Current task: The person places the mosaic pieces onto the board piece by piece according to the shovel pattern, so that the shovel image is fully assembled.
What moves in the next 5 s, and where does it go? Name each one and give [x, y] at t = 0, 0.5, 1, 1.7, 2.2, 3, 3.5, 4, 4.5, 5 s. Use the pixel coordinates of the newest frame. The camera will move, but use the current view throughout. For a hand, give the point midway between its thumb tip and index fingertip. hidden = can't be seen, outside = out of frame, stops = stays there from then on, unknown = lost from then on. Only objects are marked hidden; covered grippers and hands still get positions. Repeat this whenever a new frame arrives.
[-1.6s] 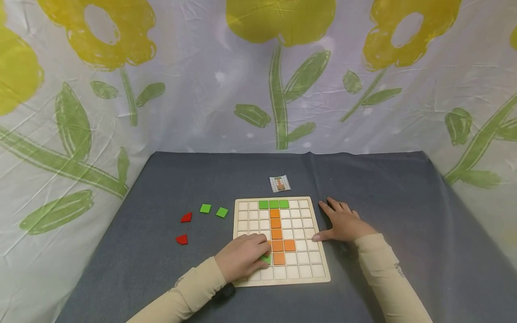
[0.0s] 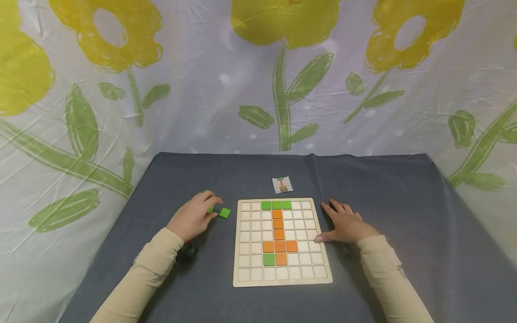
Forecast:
green square tile: [211, 210] [209, 210] [209, 210] [224, 207] [254, 220] [286, 251] [292, 260] stops
left hand: [215, 208] [208, 209] [207, 210] [222, 206] [250, 220] [281, 252] [287, 260] stops

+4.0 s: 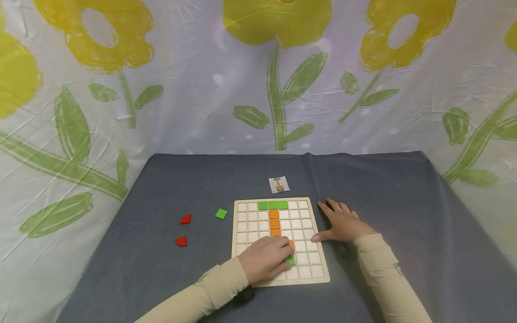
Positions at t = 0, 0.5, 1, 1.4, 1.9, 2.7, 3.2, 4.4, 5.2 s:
green square tile: [221, 214] [221, 214] [221, 214] [221, 214] [222, 213] [222, 213] [220, 214] [253, 235] [276, 271]
left hand: [285, 259] [287, 261] [286, 258] [265, 231] [225, 209] [220, 213] [218, 212] [251, 234] [273, 269]

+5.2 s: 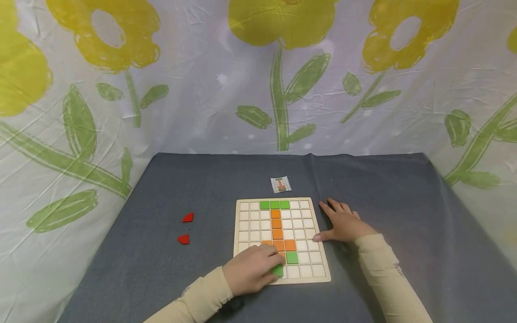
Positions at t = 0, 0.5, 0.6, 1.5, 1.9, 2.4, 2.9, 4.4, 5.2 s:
red quarter-circle tile: [188, 218] [188, 218] [188, 218] [188, 218] [190, 219] [191, 221] [193, 222] [239, 245] [265, 270]
left hand: [275, 268] [277, 273] [278, 273] [257, 250] [211, 224] [187, 223] [192, 221] [237, 245] [263, 269]

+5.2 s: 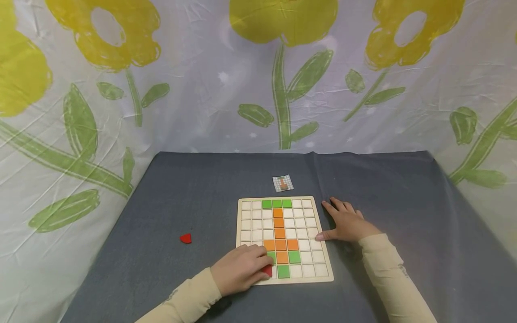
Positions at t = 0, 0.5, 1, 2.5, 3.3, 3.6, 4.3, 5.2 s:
red quarter-circle tile: [186, 239] [186, 239] [186, 239] [188, 240] [196, 241] [203, 236] [243, 240] hidden
left hand: [266, 268] [265, 269] [265, 268] [186, 235] [196, 240] [202, 236] [242, 241] [289, 265]

